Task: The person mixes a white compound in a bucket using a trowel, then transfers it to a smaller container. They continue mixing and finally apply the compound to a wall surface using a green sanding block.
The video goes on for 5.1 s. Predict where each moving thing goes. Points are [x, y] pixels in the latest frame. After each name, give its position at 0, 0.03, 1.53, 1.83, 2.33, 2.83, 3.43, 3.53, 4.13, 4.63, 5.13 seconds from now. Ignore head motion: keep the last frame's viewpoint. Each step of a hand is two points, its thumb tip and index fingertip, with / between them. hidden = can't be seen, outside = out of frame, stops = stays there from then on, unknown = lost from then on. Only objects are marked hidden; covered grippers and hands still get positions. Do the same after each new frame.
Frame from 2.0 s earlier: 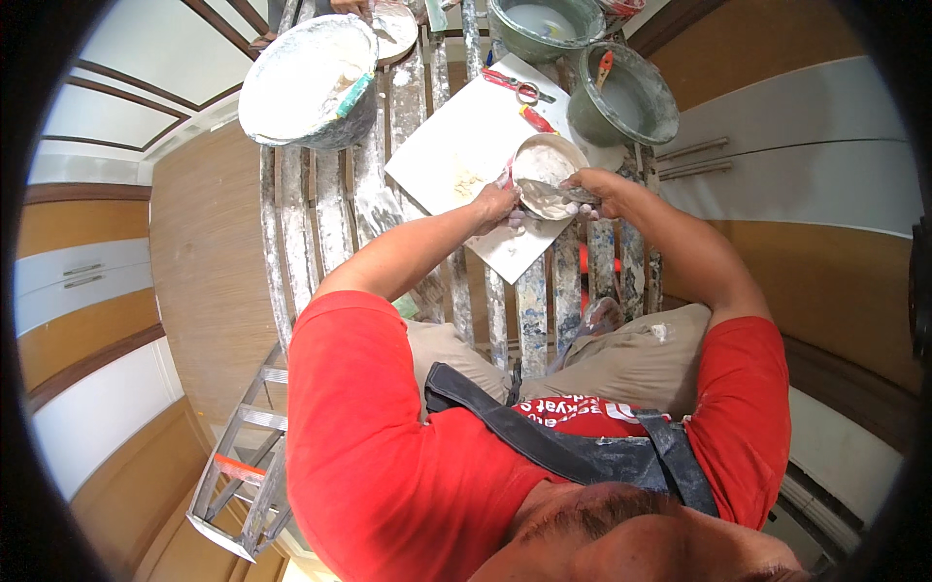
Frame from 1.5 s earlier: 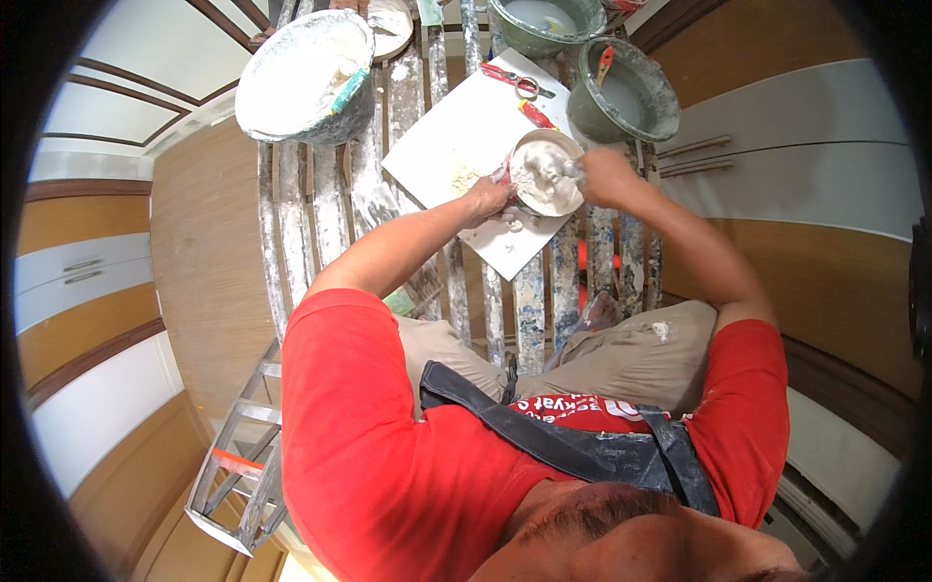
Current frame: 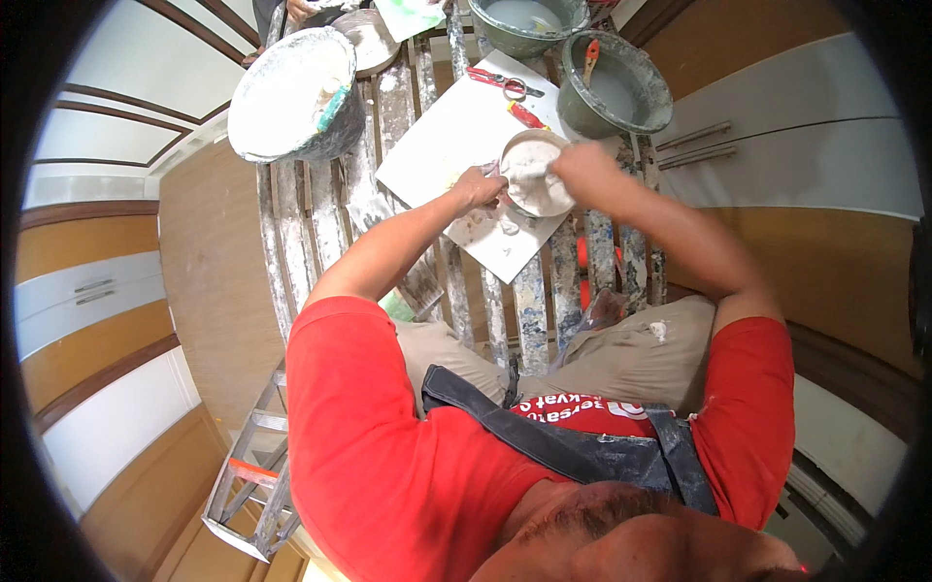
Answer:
putty knife: [539, 173] [547, 185] [589, 221] [603, 213] [583, 218] [607, 164] [573, 168] [576, 158] [564, 147] [552, 138] [558, 136]
left hand: [502, 183]/[498, 181] [506, 180]/[500, 180] [522, 126]/[505, 144] [514, 126]/[504, 142] [517, 128]/[500, 145] [532, 131]/[514, 137] [526, 129]/[523, 145] [527, 129]/[525, 145] [525, 134]/[525, 146] [526, 129]/[519, 147] [527, 129]/[517, 146]
right hand: [567, 186]/[561, 184] [569, 189]/[563, 187] [603, 246]/[605, 223] [620, 239]/[623, 220] [597, 233]/[596, 230] [624, 191]/[624, 172] [587, 180]/[589, 184] [592, 170]/[599, 167] [550, 175]/[548, 173] [582, 150]/[581, 148] [587, 149]/[585, 147]

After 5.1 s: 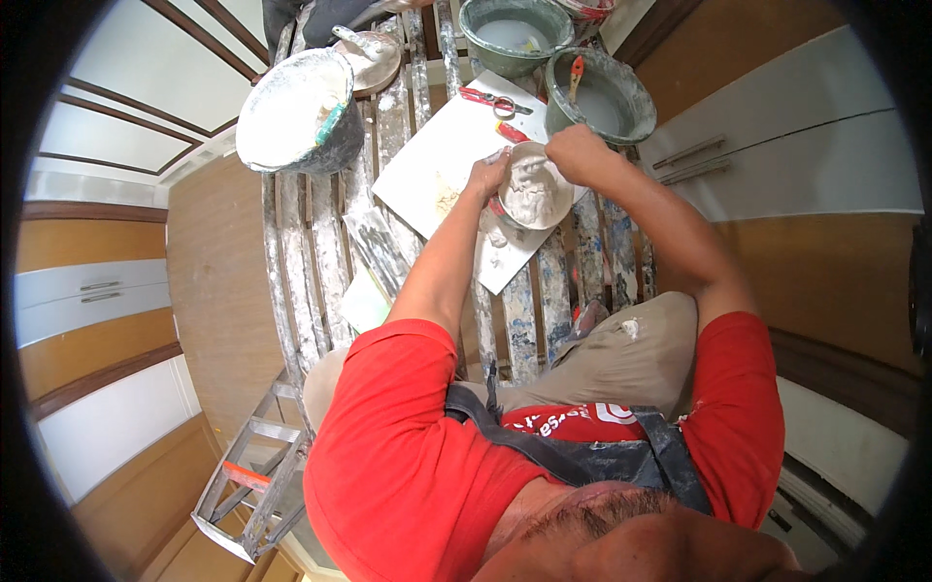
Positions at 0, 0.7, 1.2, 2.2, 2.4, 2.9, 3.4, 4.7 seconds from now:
putty knife: [537, 154] [574, 190] [547, 177] [538, 183] [533, 162] [571, 204] [543, 213] [549, 164]
right hand: [566, 164]/[565, 163] [579, 191]/[590, 192] [559, 176]/[572, 179] [571, 194]/[567, 191] [570, 169]/[567, 165] [579, 215]/[579, 204] [546, 213]/[555, 217] [554, 165]/[561, 178]

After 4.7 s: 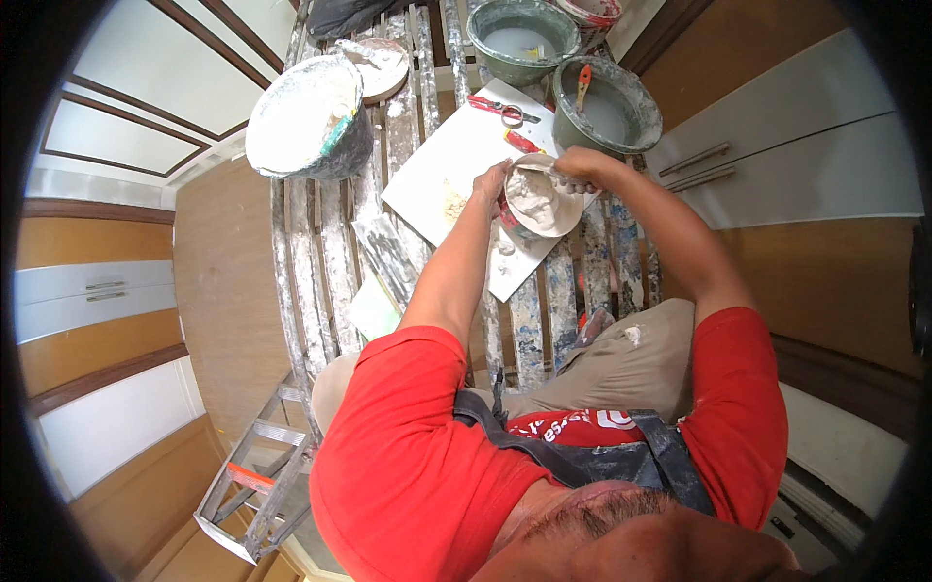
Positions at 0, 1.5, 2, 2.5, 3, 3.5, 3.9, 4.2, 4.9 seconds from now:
putty knife: [553, 172] hidden [574, 204] [554, 183] [544, 179] [560, 184] [572, 188] [579, 191] [554, 195]
right hand: [559, 172]/[565, 185] [583, 178]/[583, 174] [578, 206]/[588, 209] [568, 186]/[581, 189] [568, 182]/[563, 181] [574, 171]/[568, 166] [585, 177]/[583, 172] [588, 208]/[593, 207] [560, 193]/[564, 189]

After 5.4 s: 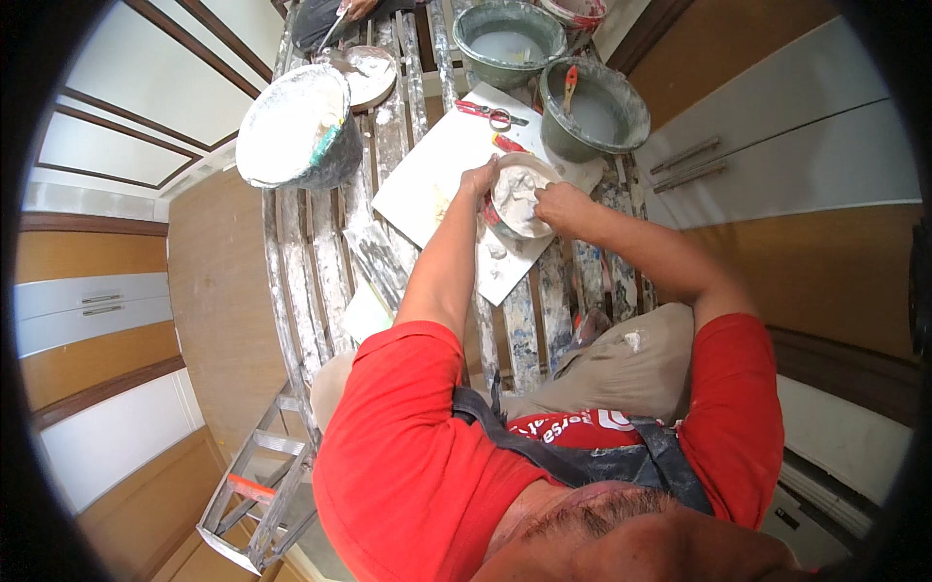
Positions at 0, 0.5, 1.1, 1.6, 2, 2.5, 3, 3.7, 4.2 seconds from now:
putty knife: [534, 202] [547, 196] [557, 195] [566, 194] [553, 200] [540, 189] [547, 198] [551, 191] hidden
right hand: [555, 212]/[554, 210] [573, 199]/[564, 195] [579, 198]/[580, 191] [571, 189]/[575, 199] [568, 209]/[558, 206] [571, 202]/[565, 198] [568, 203]/[565, 199] [569, 199]/[564, 195] [569, 175]/[565, 172]

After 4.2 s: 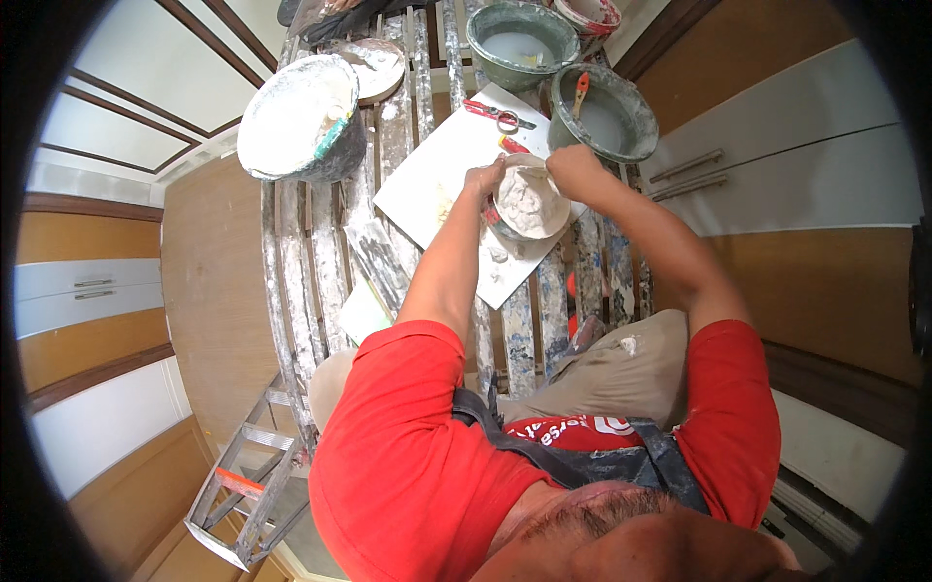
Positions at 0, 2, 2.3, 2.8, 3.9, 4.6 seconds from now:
putty knife: hidden [568, 205] [542, 218] [592, 234] [603, 240] [622, 259]
left hand: [509, 155]/[502, 177] [508, 157]/[503, 172] [489, 153]/[490, 166] [502, 156]/[496, 173] [500, 157]/[496, 172] [508, 153]/[495, 171]
right hand: [571, 180]/[567, 178] [587, 219]/[578, 204] [573, 247]/[563, 220] [612, 267]/[611, 242] [605, 261]/[605, 253] [627, 291]/[627, 269]

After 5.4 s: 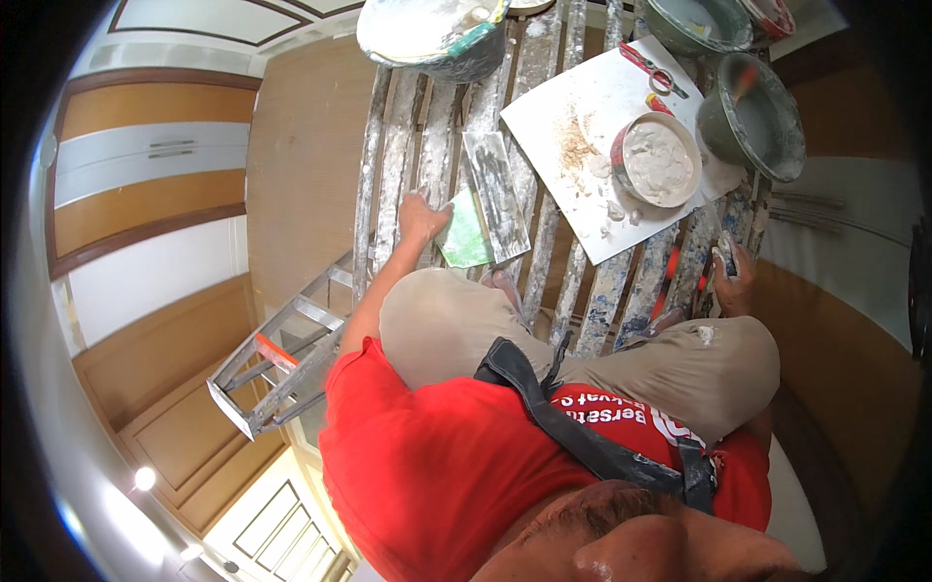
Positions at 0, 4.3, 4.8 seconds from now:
putty knife: [725, 250] [679, 171] [699, 162]
right hand: [719, 258]/[728, 241] [683, 182]/[681, 174] [711, 174]/[705, 164]

